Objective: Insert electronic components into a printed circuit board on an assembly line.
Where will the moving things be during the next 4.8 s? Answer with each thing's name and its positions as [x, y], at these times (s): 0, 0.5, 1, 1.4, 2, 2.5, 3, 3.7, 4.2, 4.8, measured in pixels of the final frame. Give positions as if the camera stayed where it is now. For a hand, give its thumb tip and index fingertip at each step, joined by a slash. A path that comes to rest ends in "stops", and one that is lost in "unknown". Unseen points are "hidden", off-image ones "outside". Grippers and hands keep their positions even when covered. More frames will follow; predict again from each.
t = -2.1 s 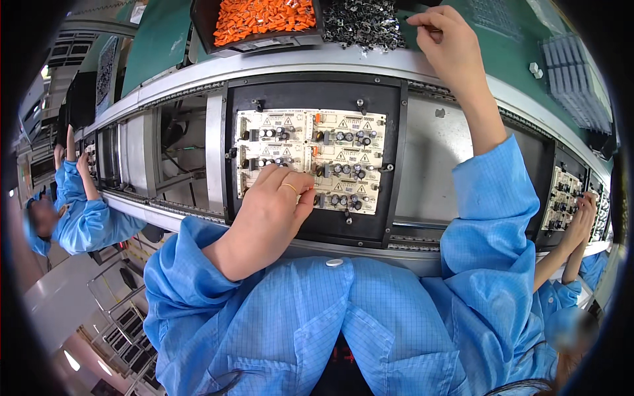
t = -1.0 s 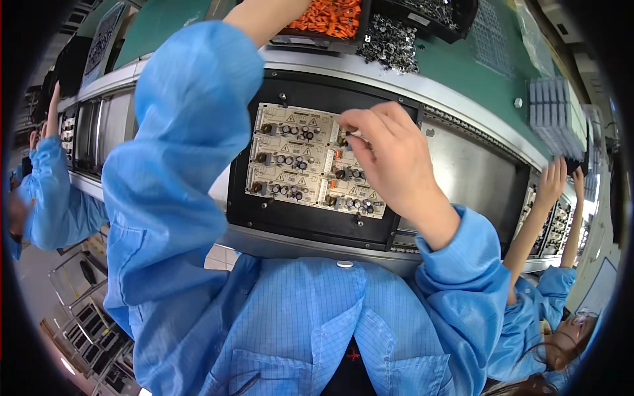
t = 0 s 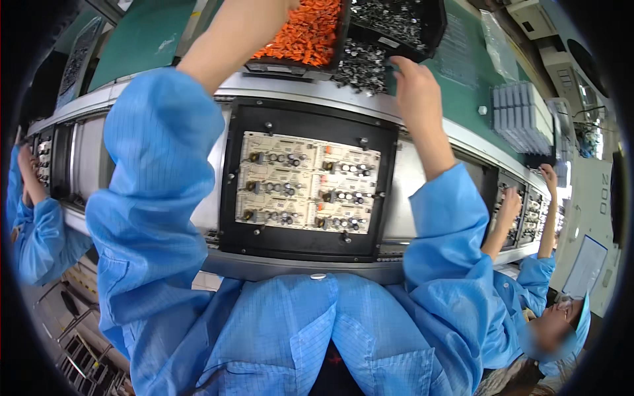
small orange capacitor: hidden [255, 135] [259, 135] [269, 136] [284, 138] stops
small black component: [392, 65] [407, 75] [433, 118] [385, 155] [311, 162] hidden hidden hidden hidden hidden
small black component: hidden hidden hidden hidden hidden hidden [394, 77] [424, 94] [332, 198] [336, 200]
left hand: outside [251, 139]/[254, 128] [262, 135]/[261, 131] [268, 126]/[260, 120] [285, 5]/[281, 6] [298, 50]/[293, 43] [275, 174]/[277, 164] [284, 164]/[283, 157] outside/[282, 1] outside
right hand: [398, 73]/[393, 59] [411, 79]/[410, 71] [437, 127]/[437, 116] [396, 164]/[391, 153] [331, 178]/[315, 161] [401, 93]/[398, 77] [397, 84]/[397, 70] [426, 95]/[428, 89] [347, 207]/[337, 199] [342, 209]/[339, 198]

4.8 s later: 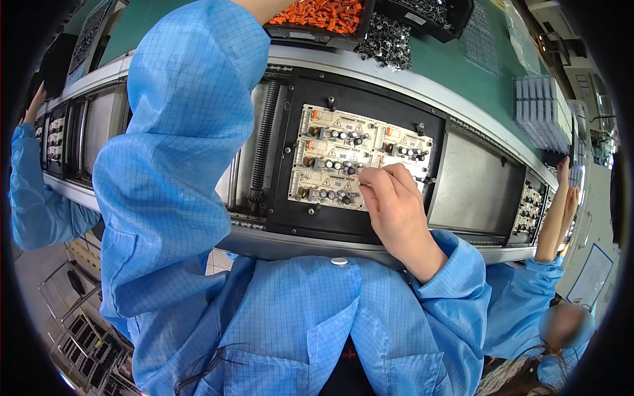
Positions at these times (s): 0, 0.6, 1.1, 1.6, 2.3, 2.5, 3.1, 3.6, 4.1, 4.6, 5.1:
black pallet with circuit board panel: [361, 160] [361, 160] [361, 160] [361, 160] [468, 204] [503, 200] stops
black pallet with circuit board panel: hidden [63, 144] [63, 144] [63, 144] [63, 144] [63, 144] [63, 144] [63, 158] [84, 146] [100, 145] [200, 149]
small black component: hidden hidden hidden hidden hidden hidden hidden hidden [439, 62] [444, 59] [448, 95]
left hand: outside [310, 177]/[313, 167] [311, 178]/[316, 168] [317, 175]/[322, 168] [408, 217]/[424, 206] [411, 217]/[433, 208] [86, 184]/[72, 197] [86, 185]/[75, 185] [109, 187]/[100, 187] [124, 197]/[118, 194] [254, 251]/[255, 230]
right hand: [366, 189]/[364, 177] [417, 183]/[427, 167] [429, 189]/[442, 173] [431, 194]/[441, 183] [407, 301]/[404, 286] [407, 282]/[408, 266] [413, 256]/[419, 236] [446, 162]/[447, 150] [444, 71]/[443, 57] [449, 67]/[449, 53] [452, 108]/[451, 90]

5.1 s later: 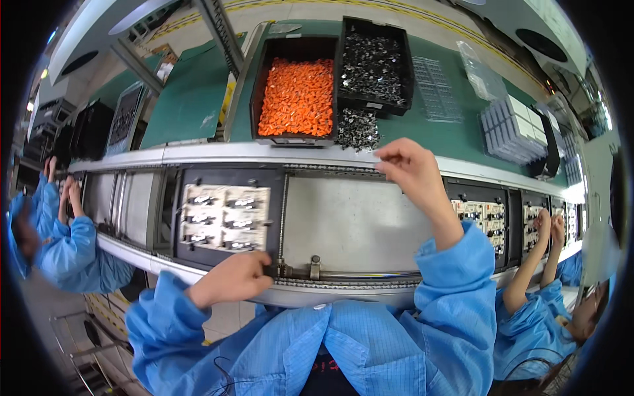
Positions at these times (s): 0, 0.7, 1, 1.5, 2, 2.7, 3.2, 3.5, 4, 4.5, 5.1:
black pallet with circuit board panel: [225, 218] [314, 217] stops
small orange capacitor: hidden hidden hidden [301, 97] [325, 184] [330, 184] [334, 184] [334, 184] [321, 186] [329, 188] [335, 190]
small black component: [376, 159] [374, 213] [358, 194] [349, 190] hidden hidden hidden hidden hidden hidden hidden
small black component: hidden hidden hidden hidden [374, 130] [401, 162] [361, 206] [364, 209] hidden hidden hidden
left hand: [264, 280]/[265, 269] [305, 80]/[303, 69] [299, 73]/[300, 69] [294, 94]/[294, 91] [318, 188]/[318, 182] [324, 192]/[323, 189] [285, 82]/[277, 79] [291, 82]/[286, 81] [284, 104]/[274, 107] [242, 167]/[239, 169] [246, 170]/[244, 170]
right hand: [381, 167]/[378, 156] [382, 216]/[377, 211] [365, 202]/[360, 191] [360, 197]/[351, 187] [379, 134]/[375, 123] [409, 171]/[404, 161] [369, 213]/[365, 204] [371, 215]/[367, 205] [329, 187]/[342, 191] [337, 191]/[347, 194] [345, 192]/[352, 196]

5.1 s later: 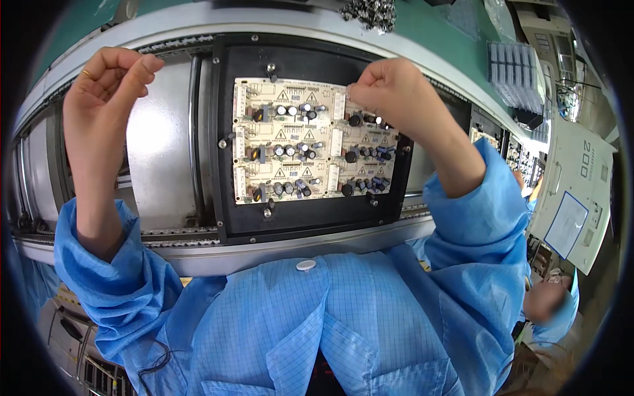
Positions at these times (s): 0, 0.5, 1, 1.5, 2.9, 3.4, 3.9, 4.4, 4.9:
small orange capacitor: [350, 91] [356, 99] [367, 104] [313, 93] stops
small orange capacitor: [160, 63] [161, 66] [165, 68] [158, 68] [330, 144] [332, 135] [317, 141] stops
small black component: hidden hidden hidden hidden [409, 11] [423, 13] [425, 129] [371, 170] [362, 163]
left hand: [152, 65]/[148, 66] [145, 70]/[149, 67] [150, 72]/[154, 69] [146, 71]/[150, 66] [314, 153]/[313, 141] [324, 141]/[321, 132] outside outside outside
right hand: [355, 92]/[364, 100] [362, 97]/[371, 104] [370, 99]/[377, 111] [425, 92]/[426, 103] [416, 16]/[413, 2] [433, 19]/[426, 5] [445, 145]/[436, 130] [384, 183]/[379, 167] [374, 178]/[370, 166]

